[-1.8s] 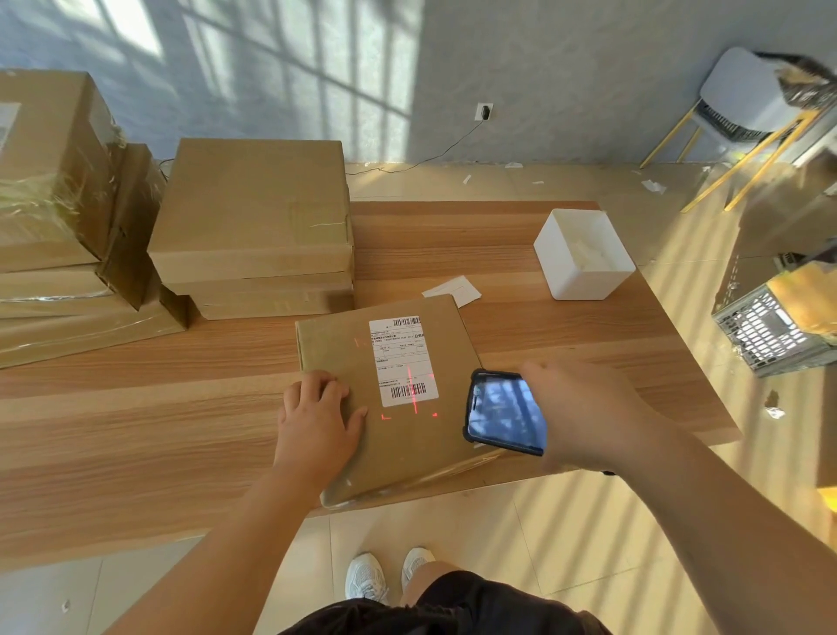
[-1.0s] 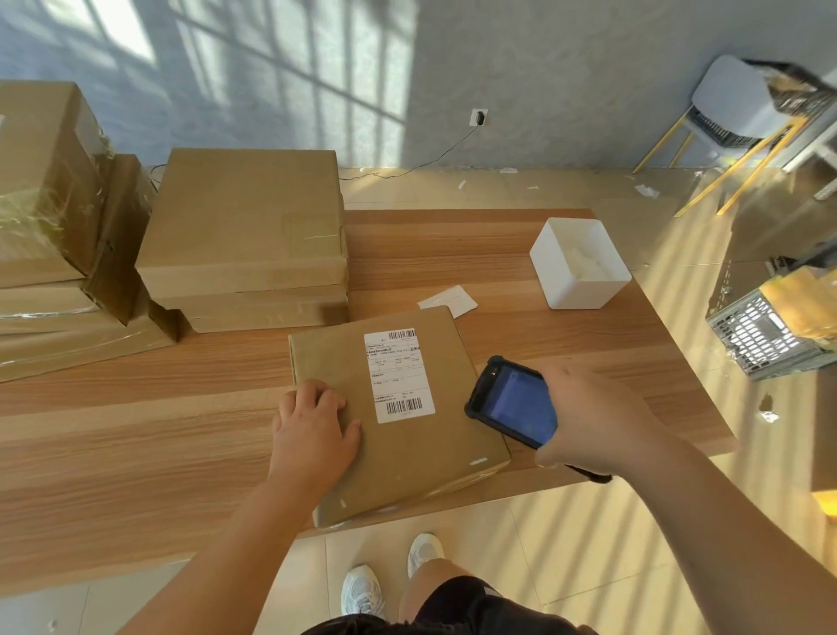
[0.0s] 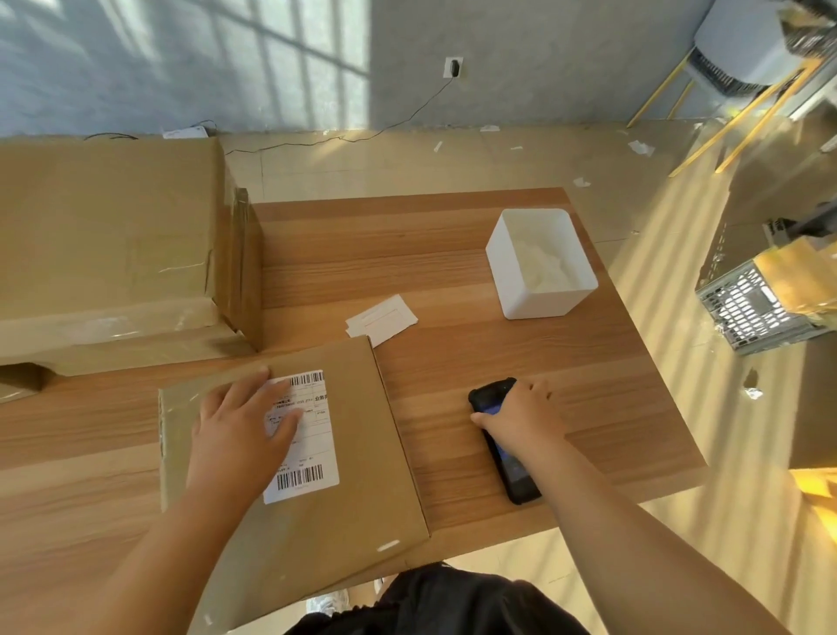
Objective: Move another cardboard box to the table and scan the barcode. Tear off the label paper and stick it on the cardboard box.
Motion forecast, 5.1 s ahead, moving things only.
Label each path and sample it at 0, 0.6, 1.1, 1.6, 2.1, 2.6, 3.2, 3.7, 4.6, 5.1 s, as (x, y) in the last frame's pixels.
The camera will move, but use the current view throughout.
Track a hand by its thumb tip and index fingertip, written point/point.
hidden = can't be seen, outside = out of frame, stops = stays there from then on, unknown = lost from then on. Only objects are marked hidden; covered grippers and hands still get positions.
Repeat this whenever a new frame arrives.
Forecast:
white label sticker: (383, 319) (381, 319) (394, 320) (399, 301) (328, 448) (293, 461) (288, 466) (287, 464) (215, 475) (199, 459)
left hand: (293, 415)/(285, 384) (292, 396)/(289, 393) (293, 395)/(290, 394) (280, 397)/(270, 382) (278, 420)/(284, 426) (229, 448)/(234, 458) (219, 454)/(234, 459) (227, 454)/(234, 460) (218, 448)/(221, 459) (205, 450)/(203, 460)
right hand: (470, 413)/(518, 390) (400, 320)/(419, 314) (421, 312)/(419, 314) (412, 278)/(407, 274) (300, 426)/(321, 408) (289, 454)/(264, 424) (280, 454)/(255, 428) (282, 448)/(257, 426) (226, 462)/(202, 448) (213, 467)/(194, 447)

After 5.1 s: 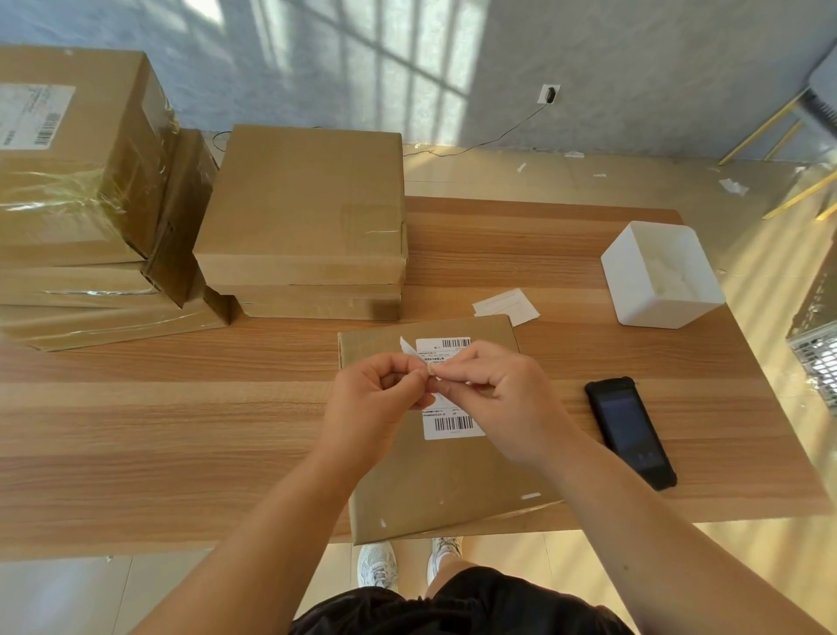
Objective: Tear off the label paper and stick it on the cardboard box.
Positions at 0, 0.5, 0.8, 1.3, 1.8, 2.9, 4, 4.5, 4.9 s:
white label sticker: (432, 373) (436, 380) (444, 381) (545, 350) (673, 317) (758, 299) (468, 439) (407, 480) (407, 481)
pale label backing paper: hidden hidden hidden (479, 354) (563, 330) hidden hidden hidden hidden
left hand: (423, 372)/(431, 375) (433, 371)/(440, 379) (435, 380)/(445, 385) (433, 368)/(442, 375) (550, 308)/(542, 307) (751, 304)/(744, 317) (432, 442)/(420, 417) (371, 477)/(360, 463) (369, 482)/(366, 475)
right hand: (432, 385)/(421, 366) (435, 380)/(430, 374) (446, 373)/(438, 378) (575, 354)/(569, 353) (689, 321)/(683, 320) (760, 335)/(765, 324) (501, 419)/(503, 421) (435, 468)/(454, 462) (436, 467)/(458, 462)

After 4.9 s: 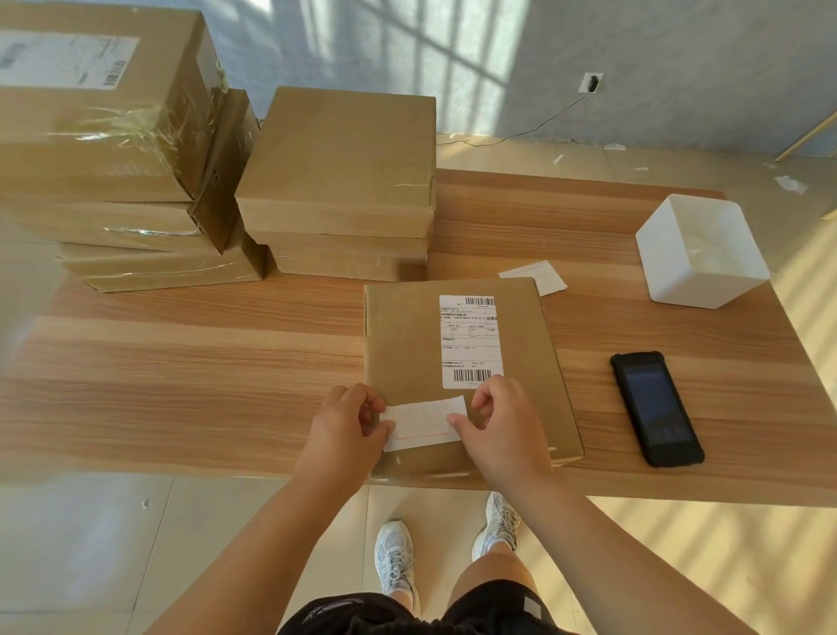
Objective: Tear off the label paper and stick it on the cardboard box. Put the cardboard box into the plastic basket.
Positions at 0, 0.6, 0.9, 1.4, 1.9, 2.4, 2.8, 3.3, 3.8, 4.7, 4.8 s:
flat cardboard box with shipping label: (466, 376) (466, 376) (466, 376) (470, 391) (289, 464) outside outside outside outside outside outside
white label sticker: (424, 423) (427, 423) (425, 424) (433, 443) (270, 558) outside outside outside outside outside outside
left hand: (387, 423)/(385, 412) (397, 444)/(390, 405) (371, 405)/(371, 385) (400, 411)/(386, 403) (191, 564)/(175, 545) outside outside outside outside outside outside
right hand: (453, 414)/(475, 410) (465, 419)/(469, 389) (525, 384)/(531, 372) (542, 385)/(541, 384) (354, 434)/(378, 395) outside outside outside outside outside outside

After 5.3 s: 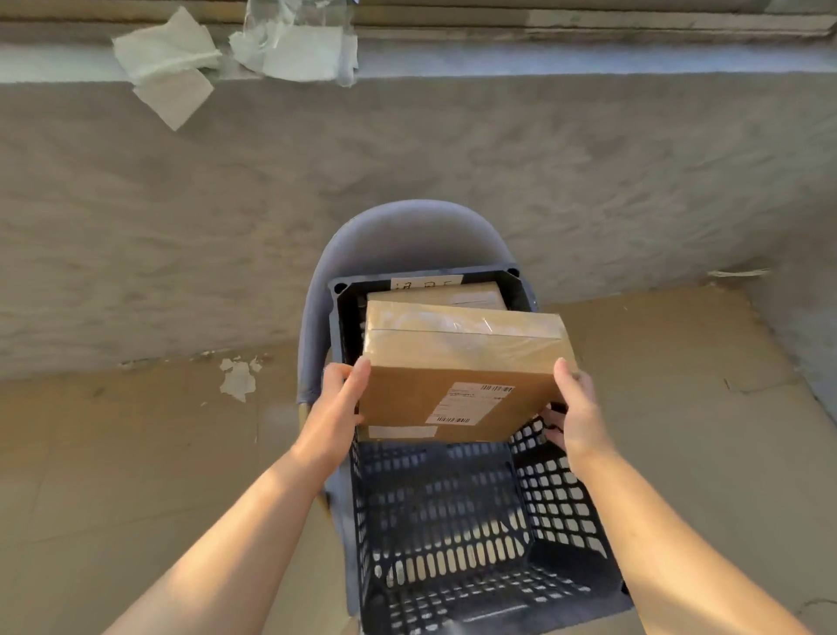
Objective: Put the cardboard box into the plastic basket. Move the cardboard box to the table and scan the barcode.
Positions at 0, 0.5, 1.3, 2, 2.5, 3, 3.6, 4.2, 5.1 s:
flat cardboard box with shipping label: (463, 377) (453, 378) (438, 371) (429, 369) (429, 369) hidden hidden hidden hidden
white label sticker: (403, 431) (408, 425) (414, 418) (404, 438) (404, 438) hidden hidden hidden hidden
left hand: (375, 354)/(374, 372) (385, 369)/(379, 371) (404, 401)/(385, 383) outside outside unknown
right hand: (559, 361)/(549, 363) (513, 359)/(514, 353) (511, 384)/(519, 367) outside outside unknown

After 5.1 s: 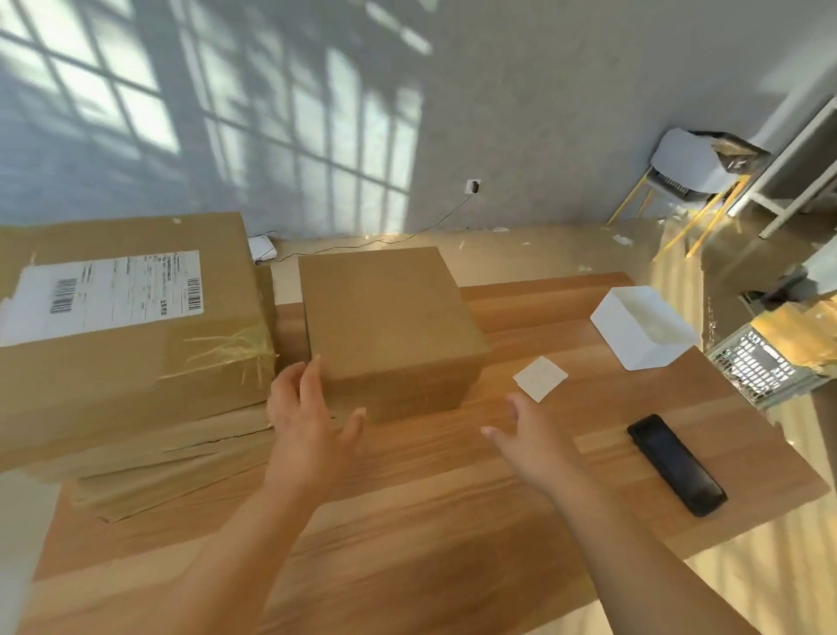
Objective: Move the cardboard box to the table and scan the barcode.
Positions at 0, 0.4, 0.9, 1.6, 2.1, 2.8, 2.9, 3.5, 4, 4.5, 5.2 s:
black handheld barcode scanner: (676, 465) (676, 465) (676, 465) (676, 465) (676, 465) (676, 465) (670, 457) (663, 464) (647, 433) (667, 496) (676, 474)
flat cardboard box with shipping label: (390, 321) (394, 315) (522, 292) (551, 497) (524, 507) (521, 497) stops
left hand: (359, 409)/(314, 356) (356, 403)/(309, 370) (469, 324)/(433, 276) (452, 438)/(401, 442) (460, 490)/(410, 454) (567, 475)/(552, 457) (585, 479)/(565, 456) (609, 476)/(567, 463) (537, 498)/(515, 476) (510, 525)/(466, 488) (515, 509)/(487, 484)
right hand: (483, 421)/(506, 388) (465, 385)/(479, 353) (584, 288)/(585, 252) (560, 363)/(562, 376) (543, 445)/(539, 405) (656, 457)/(656, 459) (674, 465)/(679, 459) (650, 480)/(675, 438) (646, 468)/(640, 407) (690, 537)/(657, 474) (660, 514)/(657, 455)

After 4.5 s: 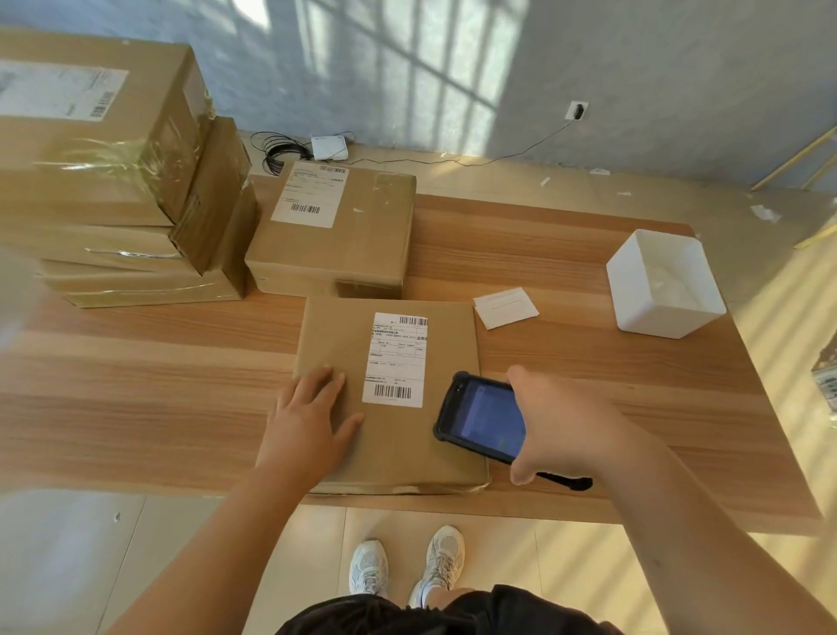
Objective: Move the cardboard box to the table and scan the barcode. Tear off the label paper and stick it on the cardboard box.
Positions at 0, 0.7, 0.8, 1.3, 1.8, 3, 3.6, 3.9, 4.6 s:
black handheld barcode scanner: (504, 426) (533, 412) (559, 415) (602, 429) stops
white label sticker: (505, 308) (505, 308) (505, 308) (505, 308) (505, 308) (539, 290) (462, 349) (435, 374) (414, 388)
left hand: (361, 410)/(339, 367) (372, 398)/(361, 371) (386, 394)/(376, 368) (444, 359)/(431, 334) (442, 340)/(432, 315) (451, 331)/(431, 313) (423, 329)/(429, 335) (391, 356)/(395, 361) (362, 368)/(370, 375)
right hand: (516, 475)/(515, 406) (512, 450)/(548, 397) (530, 445)/(578, 402) (567, 439)/(617, 428) (554, 349)/(580, 337) (556, 285)/(553, 284) (440, 332)/(450, 323) (417, 355)/(418, 341) (396, 366)/(393, 355)

